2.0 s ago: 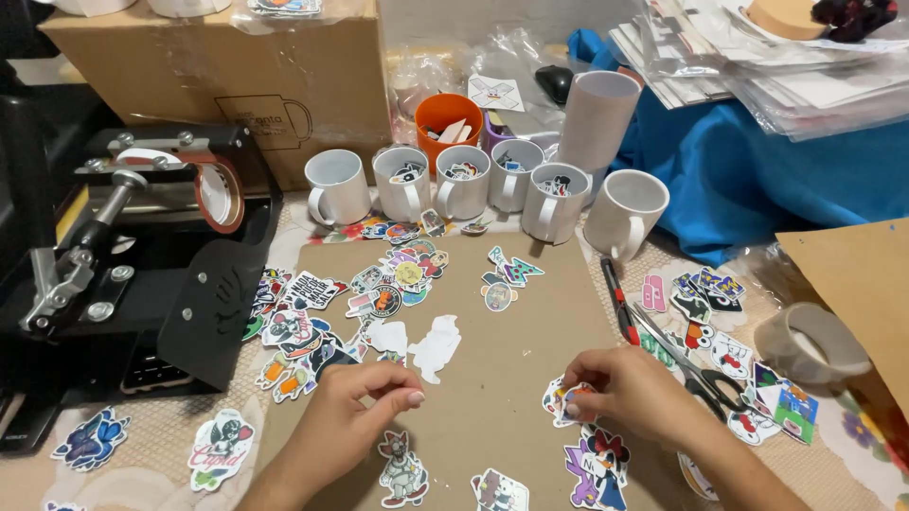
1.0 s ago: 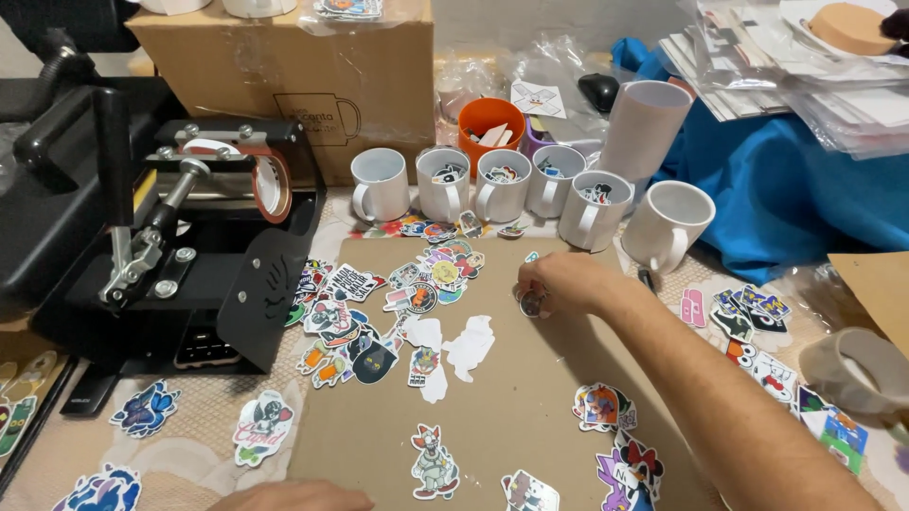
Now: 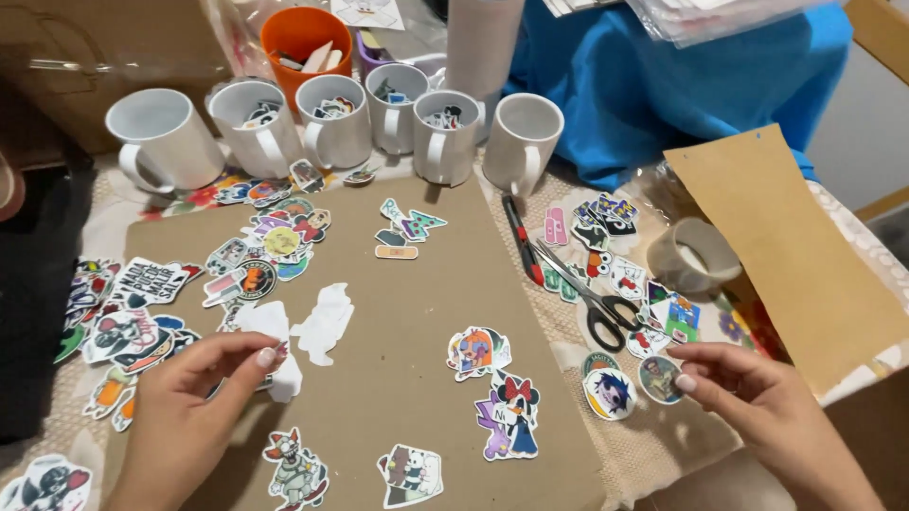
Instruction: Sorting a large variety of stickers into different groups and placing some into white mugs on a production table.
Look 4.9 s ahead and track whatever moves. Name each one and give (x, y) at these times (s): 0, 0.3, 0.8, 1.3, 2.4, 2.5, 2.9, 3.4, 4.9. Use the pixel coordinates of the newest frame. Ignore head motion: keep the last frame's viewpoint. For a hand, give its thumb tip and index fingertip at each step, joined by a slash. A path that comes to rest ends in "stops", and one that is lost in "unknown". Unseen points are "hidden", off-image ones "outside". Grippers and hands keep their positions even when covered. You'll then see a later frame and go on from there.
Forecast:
round gray-green portrait sticker: (660, 379) (616, 392) hidden hidden hidden hidden hidden hidden (607, 387)
yellow and purple cartoon sticker: (322, 326) (322, 326) (322, 326) (322, 326) (324, 324) (324, 323) (314, 325) (286, 347) (341, 359)
left hand: (270, 358)/(278, 348) (267, 355)/(273, 346) (275, 362)/(289, 353) (264, 369)/(275, 359) (334, 414)/(316, 349) (335, 414)/(316, 346) (297, 370)/(289, 354) (281, 360)/(292, 321) (320, 381)/(318, 347)
right hand: (682, 381)/(667, 357) (628, 394)/(625, 381) (413, 242)/(408, 210) (417, 238)/(423, 223) (336, 351)/(334, 297) (334, 351)/(329, 293) (329, 346)/(331, 317) (323, 346)/(276, 354) (339, 346)/(337, 349)

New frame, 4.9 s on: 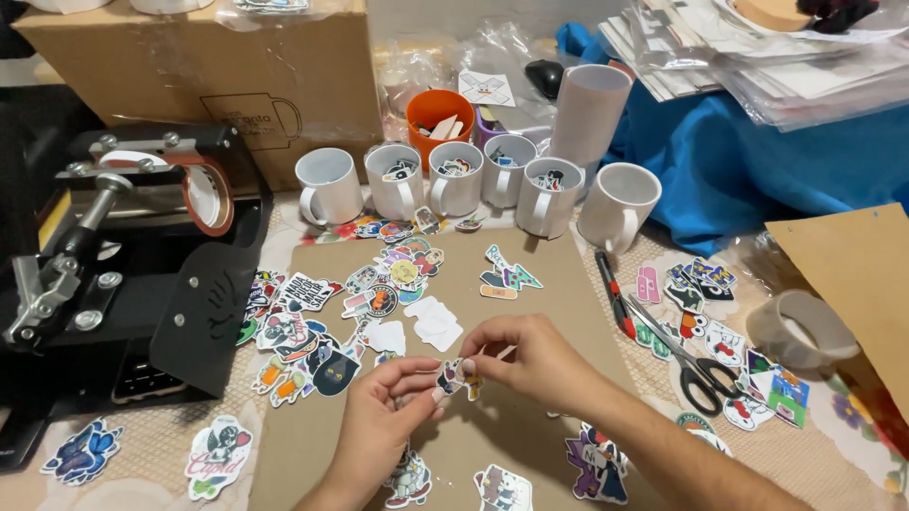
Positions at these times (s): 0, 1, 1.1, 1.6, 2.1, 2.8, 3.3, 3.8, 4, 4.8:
yellow and purple cartoon sticker: (459, 378) (570, 380) stops
brown bear sticker: hidden hidden hidden hidden hidden (451, 357) (432, 373) (459, 342) (465, 345) (386, 357)
left hand: (441, 393)/(439, 364) outside/(515, 488) outside/(508, 496) (424, 391)/(422, 393) (349, 345)/(354, 343) (374, 348)/(380, 357) (427, 396)/(434, 352) (425, 385)/(429, 369) (418, 376)/(429, 359) (384, 356)/(387, 344)
right hand: (464, 364)/(462, 366) outside/(593, 429) outside/(588, 445) (504, 377)/(491, 339) (433, 377)/(418, 325) (434, 353)/(437, 351) (470, 368)/(446, 349) (471, 344)/(467, 343) (474, 349)/(466, 355) (442, 390)/(446, 344)

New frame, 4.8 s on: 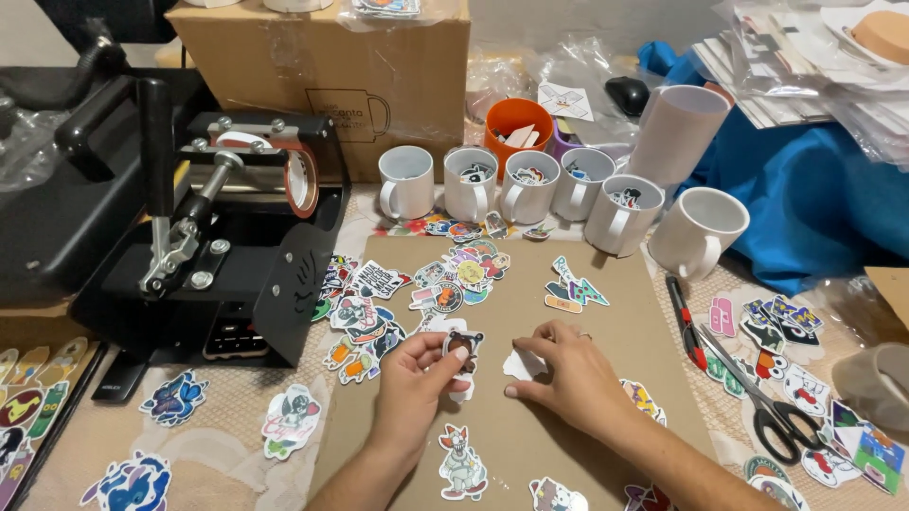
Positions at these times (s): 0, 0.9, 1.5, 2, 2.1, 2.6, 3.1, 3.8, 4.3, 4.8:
brown bear sticker: (462, 351) (485, 379) (466, 371) (481, 395) (474, 395) (486, 417) (491, 399) (492, 390) (478, 369) (466, 352)
blue and yellow lettered sticker: (523, 365) (519, 400) (497, 379) (515, 406) (512, 408) (541, 434) (801, 305) (787, 310) stops
orange Lakers logo sticker: hidden hidden (561, 413) (562, 424) (571, 426) (608, 435) hidden hidden hidden hidden
black silhouette sticker: (763, 332) (763, 332) (763, 332) (763, 332) (763, 332) (763, 332) (763, 332) (768, 330) (702, 382) outside
left hand: (461, 349)/(462, 338) (488, 378)/(495, 362) (494, 379)/(486, 365) (508, 409)/(501, 391) (500, 410)/(486, 388) (514, 443)/(501, 415) (496, 397)/(499, 389) (496, 388)/(501, 379) (481, 376)/(491, 363) (460, 354)/(475, 346)
right hand: (507, 392)/(514, 347) (556, 436)/(540, 429) (572, 425)/(559, 423) (568, 446)/(566, 438) (590, 431)/(585, 428) (579, 428)/(575, 438) (822, 302)/(826, 320) (767, 336)/(769, 327) (739, 409)/(733, 394) outside

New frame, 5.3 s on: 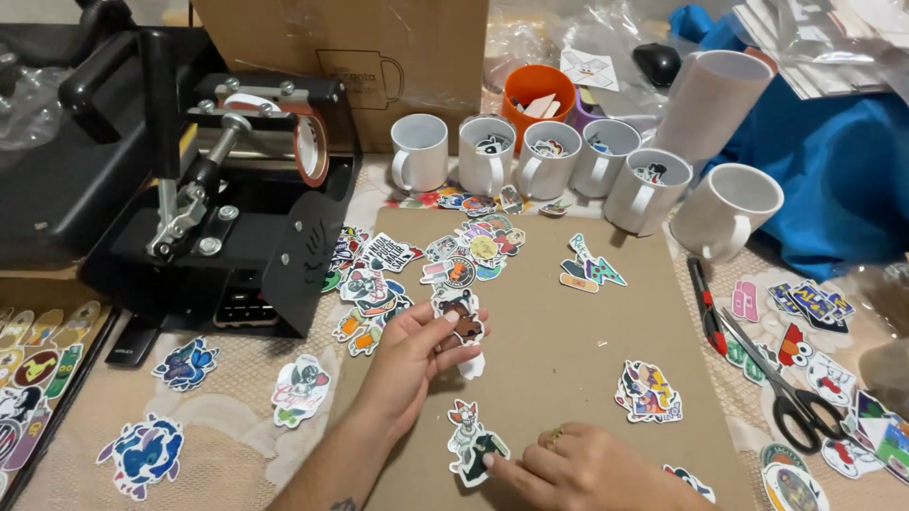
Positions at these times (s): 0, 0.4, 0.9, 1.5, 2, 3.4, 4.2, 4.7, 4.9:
brown bear sticker: (457, 321) (474, 332) (478, 333) (504, 357) (514, 366) (608, 488) (564, 481) stops
pink and gray bottles sticker: hidden hidden hidden (476, 343) (480, 351) (493, 346) (524, 375) (656, 373) (716, 436)
orange Lakers logo sticker: hidden (539, 416) (581, 449) (591, 428) (546, 358) stops
left hand: (459, 312)/(468, 315) (474, 327)/(479, 324) (478, 330)/(482, 320) (501, 353)/(497, 348) (509, 359)/(497, 360) (492, 346)/(501, 344) (511, 383)/(510, 375) (505, 368)/(516, 360) (503, 363)/(514, 359)
right hand: (521, 471)/(498, 459) (552, 401)/(523, 377) (599, 457)/(589, 474) (636, 471)/(606, 438) (550, 376)/(545, 373) (630, 491)/(639, 491) (552, 373)/(547, 340) (672, 369)/(669, 366) (736, 435)/(732, 425)

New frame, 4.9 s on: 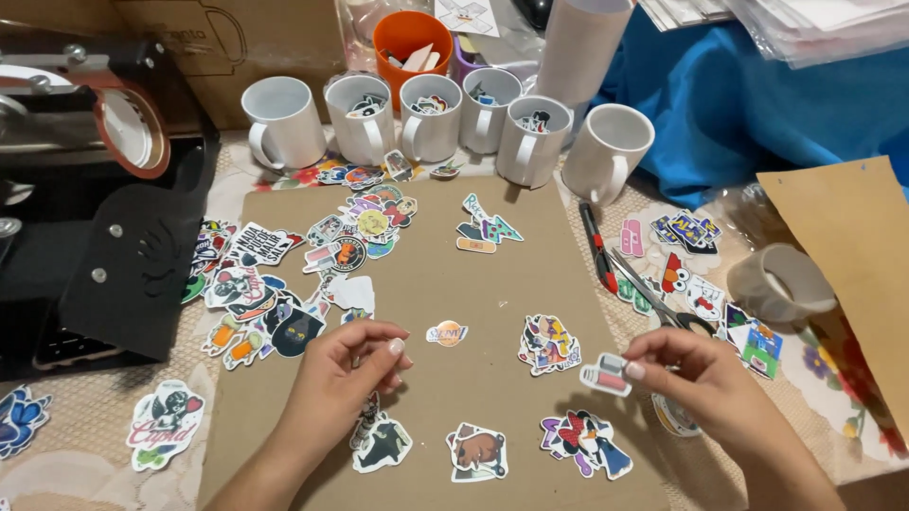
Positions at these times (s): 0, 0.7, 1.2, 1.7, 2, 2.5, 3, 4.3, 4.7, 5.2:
pink and gray bottles sticker: (608, 375) (583, 428) stops
teal and purple lightning sticker: (498, 229) (498, 229) (495, 228) (480, 225) (477, 232) (475, 238) (494, 311) (481, 443) stops
orange bandage sticker: (476, 244) (476, 244) (476, 244) (476, 244) (476, 244) (476, 244) (476, 244) (477, 241) (632, 226) (631, 238)
left hand: (394, 345)/(408, 337) (401, 346)/(406, 344) (408, 370)/(416, 366) (411, 374)/(417, 376) (411, 373)/(419, 372) (391, 354)/(399, 352) (378, 341)/(388, 336) (370, 338)/(381, 329) (384, 349)/(394, 338) (388, 346)/(396, 341)
right hand: (626, 369)/(623, 361) (594, 414)/(597, 401) (478, 254)/(497, 197) (494, 244)/(497, 228) (491, 246)/(489, 233) (496, 243)/(492, 232) (513, 314)/(501, 296) (487, 248)/(496, 244) (644, 233)/(632, 235) (630, 241)/(637, 235)

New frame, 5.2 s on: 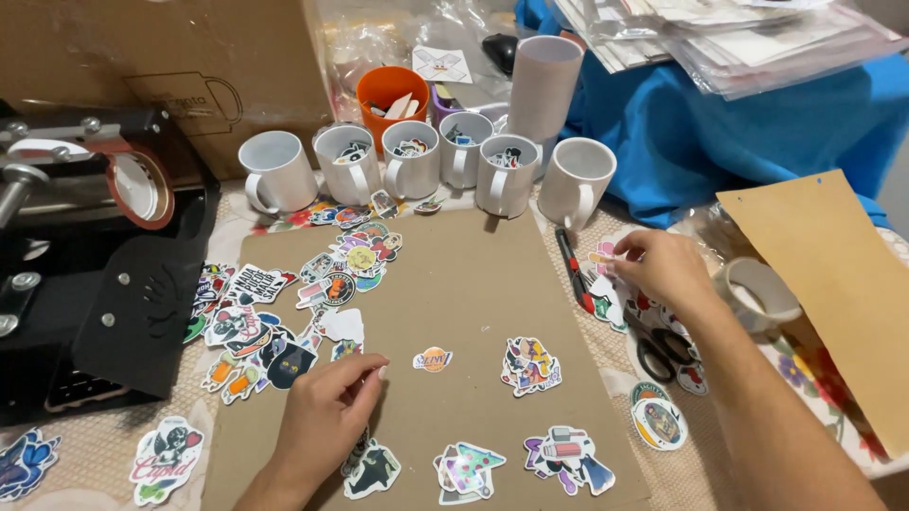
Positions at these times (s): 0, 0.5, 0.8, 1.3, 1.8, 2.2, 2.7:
teal script lettering sticker: hidden hidden hidden hidden hidden (435, 441) (417, 406)
small dark sticker with white border: hidden hidden hidden (589, 286) (564, 288) (528, 291) (554, 283)
left hand: (377, 374)/(385, 369) (377, 379)/(386, 370) (378, 381)/(387, 372) (382, 382)/(391, 373) (405, 393)/(414, 378) (441, 445)/(447, 419) (420, 404)/(415, 401)
right hand: (606, 263)/(614, 257) (616, 327)/(618, 305) (619, 328)/(610, 288) (605, 311)/(598, 267) (558, 312)/(551, 304) (453, 453)/(449, 441) (568, 297)/(557, 280)

